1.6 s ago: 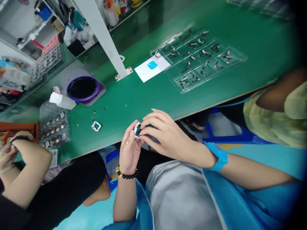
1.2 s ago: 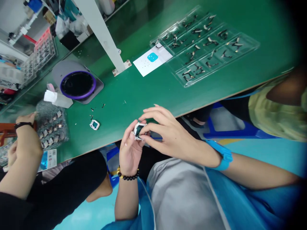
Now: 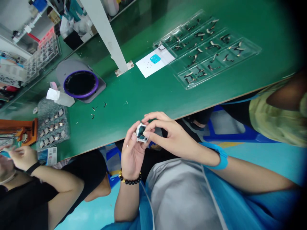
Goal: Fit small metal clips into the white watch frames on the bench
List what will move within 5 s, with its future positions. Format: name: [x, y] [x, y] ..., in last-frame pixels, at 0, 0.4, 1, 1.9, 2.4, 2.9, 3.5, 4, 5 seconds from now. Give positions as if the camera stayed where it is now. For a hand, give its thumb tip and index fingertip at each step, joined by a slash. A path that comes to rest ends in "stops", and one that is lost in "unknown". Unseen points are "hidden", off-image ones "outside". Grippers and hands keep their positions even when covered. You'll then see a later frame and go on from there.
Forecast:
white watch frame with blue face: [142, 133] [140, 132] [138, 132] [141, 138] [139, 138] [140, 138] [141, 141] [141, 137] [132, 122]
left hand: [135, 133]/[139, 123] [138, 132]/[135, 120] [146, 126]/[147, 125] [147, 131]/[150, 126] [146, 132]/[147, 126] [146, 131]/[147, 125] [145, 130]/[147, 125] [148, 129]/[147, 123] [138, 124]/[130, 114]
right hand: [145, 133]/[146, 135] [146, 129]/[146, 130] [151, 122]/[149, 123] [153, 127]/[151, 127] [152, 128]/[151, 128] [153, 128]/[149, 127] [151, 127]/[147, 127] [152, 124]/[151, 125] [137, 121]/[134, 125]

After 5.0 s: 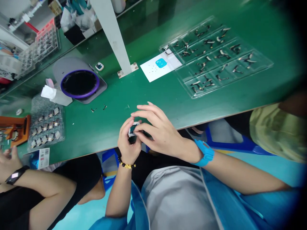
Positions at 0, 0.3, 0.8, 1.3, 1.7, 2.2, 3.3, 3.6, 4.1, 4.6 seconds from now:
left hand: [139, 132]/[132, 121] [137, 132]/[133, 121] [137, 131]/[133, 121] [139, 131]/[135, 120] [140, 130]/[136, 118] stops
right hand: [139, 130]/[136, 134] [139, 130]/[134, 133] [139, 130]/[134, 133] [139, 129]/[133, 132] [140, 128]/[133, 131] [140, 127]/[133, 129] [140, 127]/[133, 127] [141, 127]/[135, 128] stops

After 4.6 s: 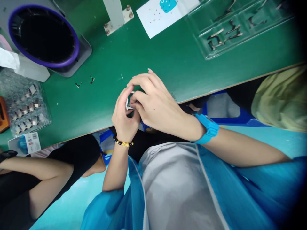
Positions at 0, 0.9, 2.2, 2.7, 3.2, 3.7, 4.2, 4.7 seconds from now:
white watch frame with blue face: [130, 102] [131, 101] [140, 110] [138, 119] [136, 126] [137, 127] [89, 112] [77, 116]
left hand: [137, 105]/[132, 88] [137, 104]/[133, 86] [151, 113]/[129, 96] [156, 135]/[130, 107] [155, 142]/[129, 114] [155, 141]/[131, 114] [95, 115]/[82, 106] [83, 116]/[64, 110]
right hand: [136, 101]/[132, 105] [135, 102]/[134, 108] [145, 93]/[134, 116] [139, 119]/[129, 133] [141, 129]/[143, 143] [143, 129]/[148, 141] [146, 115]/[135, 113] [246, 33]/[236, 29]

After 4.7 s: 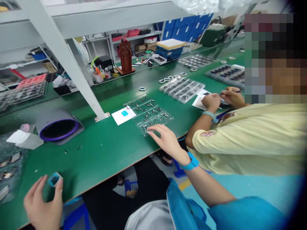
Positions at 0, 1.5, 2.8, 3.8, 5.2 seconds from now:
small metal clip: hidden [109, 152] hidden [78, 148] [78, 148]
left hand: [63, 179]/[48, 173] [107, 158]/[107, 157] [78, 173]/[81, 167] [86, 178]/[88, 173] [107, 165]/[111, 163]
right hand: [148, 133]/[146, 131] [111, 153]/[107, 151] [74, 158]/[72, 161] [91, 154]/[88, 152] [79, 140]/[77, 140]

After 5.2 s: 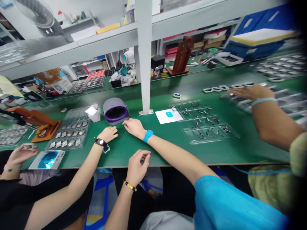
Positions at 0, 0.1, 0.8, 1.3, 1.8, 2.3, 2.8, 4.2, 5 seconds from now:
small metal clip: hidden hidden hidden hidden [166, 143] [151, 145] [149, 144] [148, 152] hidden
left hand: [149, 155]/[152, 155] [149, 155]/[152, 155] [149, 156]/[150, 154] [151, 156]/[149, 154] [158, 148]/[156, 148] [152, 145]/[151, 147] [149, 147]/[148, 146] [147, 154]/[150, 153] [135, 151]/[138, 152]
right hand: [125, 125]/[123, 125] [122, 126]/[120, 125] [145, 131]/[143, 129] [203, 135]/[197, 131] [171, 143]/[167, 140] [153, 147]/[149, 143] [153, 147]/[148, 144] [153, 154]/[148, 154] [120, 132]/[117, 130]

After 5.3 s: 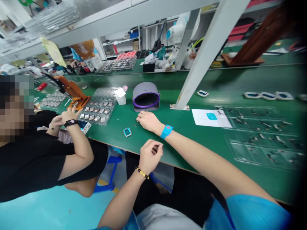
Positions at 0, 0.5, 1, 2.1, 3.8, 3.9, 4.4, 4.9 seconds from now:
white watch frame: [203, 93] [203, 93] [203, 93] [203, 93] [190, 99] [191, 100] hidden hidden
left hand: [160, 145]/[163, 147] [161, 145]/[160, 142] [181, 141]/[181, 142] [213, 105]/[208, 107] [222, 95]/[220, 86] [220, 96]/[219, 86] [229, 97]/[218, 87] [234, 95]/[226, 91]

